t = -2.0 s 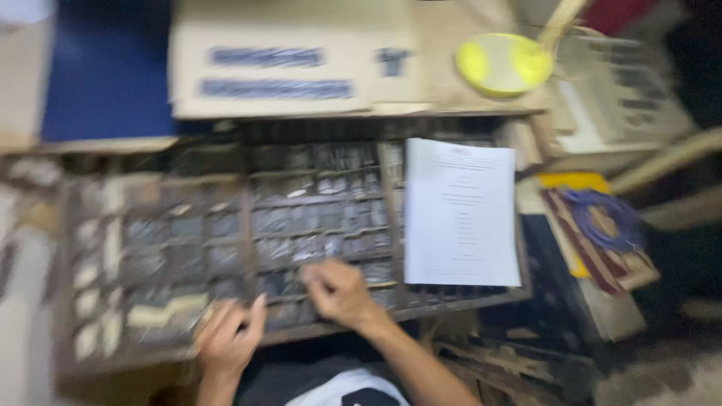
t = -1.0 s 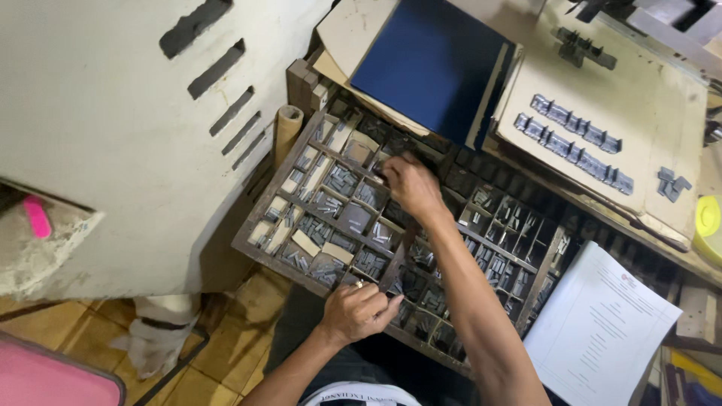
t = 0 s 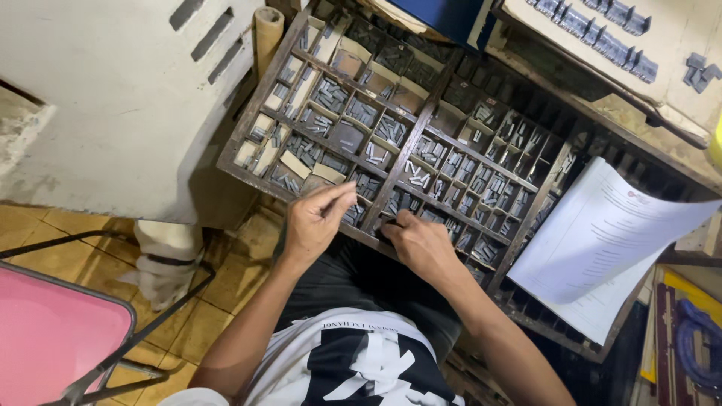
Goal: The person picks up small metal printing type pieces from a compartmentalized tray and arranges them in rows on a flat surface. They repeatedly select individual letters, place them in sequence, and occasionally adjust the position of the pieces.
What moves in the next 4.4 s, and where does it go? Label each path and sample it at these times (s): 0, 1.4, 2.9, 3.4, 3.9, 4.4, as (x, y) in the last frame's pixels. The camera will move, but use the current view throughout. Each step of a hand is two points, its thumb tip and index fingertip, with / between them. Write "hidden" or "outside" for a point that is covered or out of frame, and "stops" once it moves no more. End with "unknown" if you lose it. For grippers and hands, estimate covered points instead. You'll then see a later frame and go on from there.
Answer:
small stack of metal type pieces: (354, 189) (431, 247) (386, 231) (380, 227) (373, 222) (365, 218)
thin metal type piece: hidden hidden hidden hidden (342, 189) (382, 215)
left hand: (352, 194)/(355, 185) (429, 254)/(437, 244) (389, 237)/(395, 226) (399, 287)/(412, 284) (351, 244)/(357, 243) (364, 222)/(370, 214)
right hand: (388, 233)/(389, 234) (431, 250)/(424, 229) (409, 220)/(404, 212) (321, 197)/(318, 191) (343, 193)/(341, 188) (390, 218)/(391, 203)

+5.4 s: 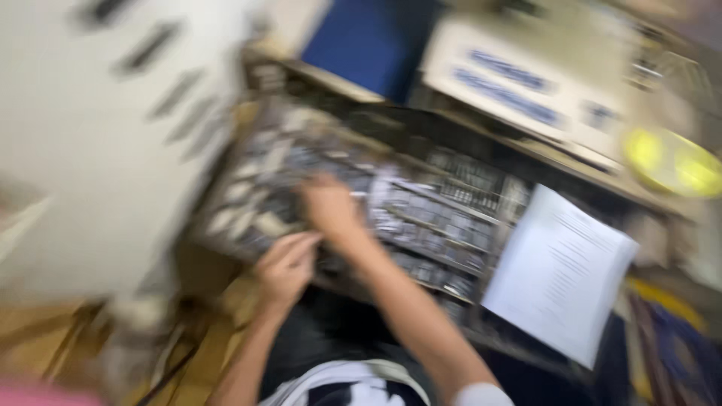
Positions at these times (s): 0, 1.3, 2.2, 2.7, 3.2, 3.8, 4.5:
left hand: (308, 245)/(319, 236) (293, 243)/(292, 239) (344, 279)/(360, 267) (358, 274)/(372, 269) (359, 262)/(367, 261) stops
right hand: (308, 199)/(304, 196) (302, 187)/(295, 191) (361, 272)/(359, 253) (416, 265)/(411, 256) (435, 257)/(428, 249) (434, 261)/(428, 254) (435, 259)/(424, 248)

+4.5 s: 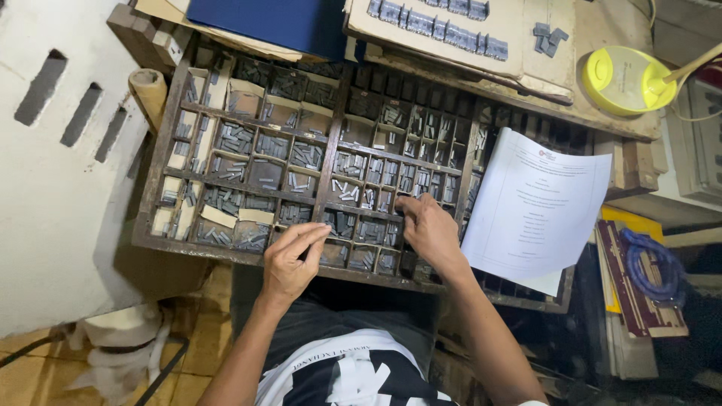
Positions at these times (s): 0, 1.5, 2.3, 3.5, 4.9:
small stack of metal type pieces: (328, 231) (356, 245) (376, 245) (242, 234) (366, 253)
thin metal type piece: hidden hidden hidden (278, 192) (376, 246)
left hand: (323, 232)/(333, 227) (354, 250)/(361, 246) (356, 257)/(367, 244) (254, 232)/(242, 218) (365, 254)/(373, 243)
right hand: (407, 218)/(395, 208) (419, 230)/(419, 219) (383, 246)/(379, 249) (288, 199)/(277, 192) (384, 247)/(381, 239)

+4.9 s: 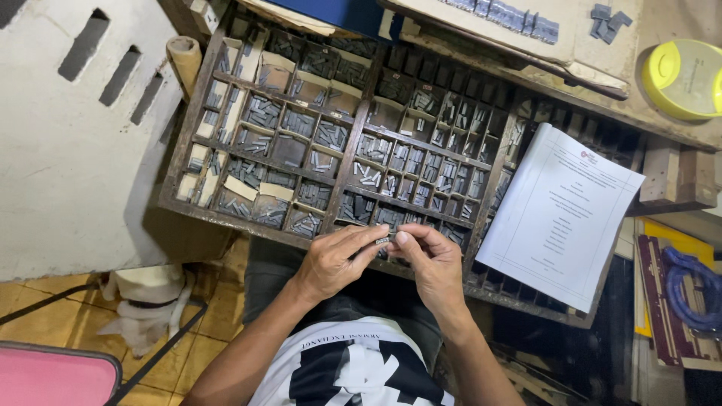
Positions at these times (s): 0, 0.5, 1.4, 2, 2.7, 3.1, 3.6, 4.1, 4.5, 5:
thin metal type piece: (394, 233) (389, 235) (390, 243) (408, 241) (398, 251) (396, 248) (394, 245) hidden hidden hidden
left hand: (382, 240)/(390, 229) (378, 239)/(389, 227) (381, 244)/(389, 228) (391, 246)/(393, 230) (387, 254)/(392, 240) (389, 249)/(387, 233) (376, 240)/(380, 229) (374, 249)/(387, 236) (375, 249)/(391, 238) (383, 258)/(391, 242)
right hand: (402, 235)/(400, 227) (393, 238)/(392, 240) (394, 242)/(391, 240) (413, 240)/(409, 236) (405, 250)/(403, 249) (390, 248)/(387, 250) (401, 245)/(399, 246) (390, 251)/(386, 248) (395, 251)/(389, 247) (398, 253)/(396, 252)

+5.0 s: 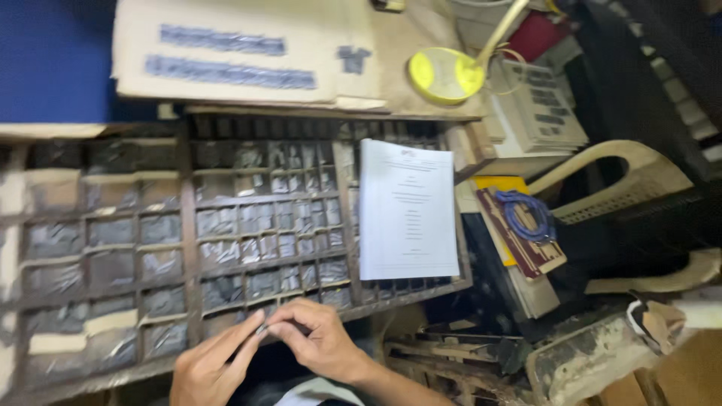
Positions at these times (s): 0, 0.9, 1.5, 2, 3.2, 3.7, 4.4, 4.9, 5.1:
small stack of metal type pieces: (262, 328) (307, 296) (302, 293) (330, 284) (309, 204) (305, 207) (306, 211) (296, 211) (295, 210)
left hand: (261, 336)/(261, 316) (297, 315)/(305, 292) (295, 295)/(298, 286) (334, 288)/(333, 266) (306, 206)/(313, 199) (301, 212)/(306, 208) (302, 214)/(305, 210) (302, 214)/(301, 193) (300, 214)/(298, 192)
right hand: (272, 324)/(270, 324) (317, 302)/(308, 292) (313, 299)/(306, 292) (342, 292)/(336, 286) (339, 242)/(339, 242) (336, 240)/(340, 246) (314, 242)/(313, 235) (321, 232)/(319, 222) (322, 233)/(318, 224)

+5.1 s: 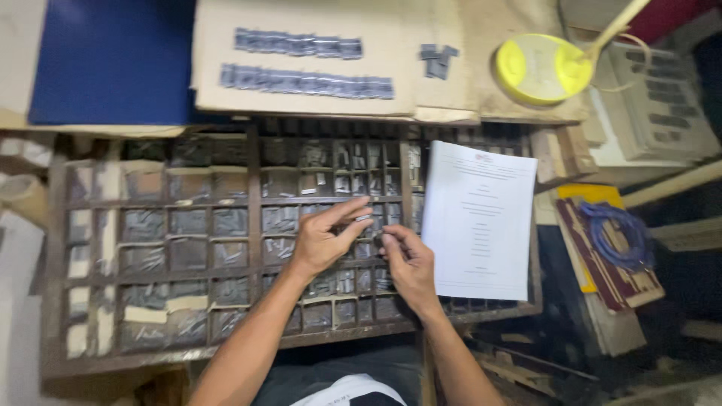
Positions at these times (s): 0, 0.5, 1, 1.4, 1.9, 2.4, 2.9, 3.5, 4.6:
small stack of metal type pieces: (364, 217) (362, 218) (370, 218) (367, 224) (375, 226) (379, 220) stops
thin metal type piece: (381, 232) (388, 229) (396, 229) (394, 229) hidden hidden hidden hidden hidden
left hand: (369, 220)/(369, 198) (367, 219)/(371, 206) (366, 222)/(373, 216) (369, 226)/(375, 209) (373, 229)/(381, 213) (369, 226)/(380, 217) (367, 227)/(378, 221) (368, 228)/(375, 222) (372, 224)/(378, 217)
right hand: (387, 238)/(384, 228) (396, 230)/(395, 222) (406, 230)/(404, 223) (404, 230)/(402, 224) (388, 226)/(381, 220) (383, 229)/(382, 212) (385, 232)/(386, 212) (385, 236)/(385, 213) (501, 243)/(530, 228)

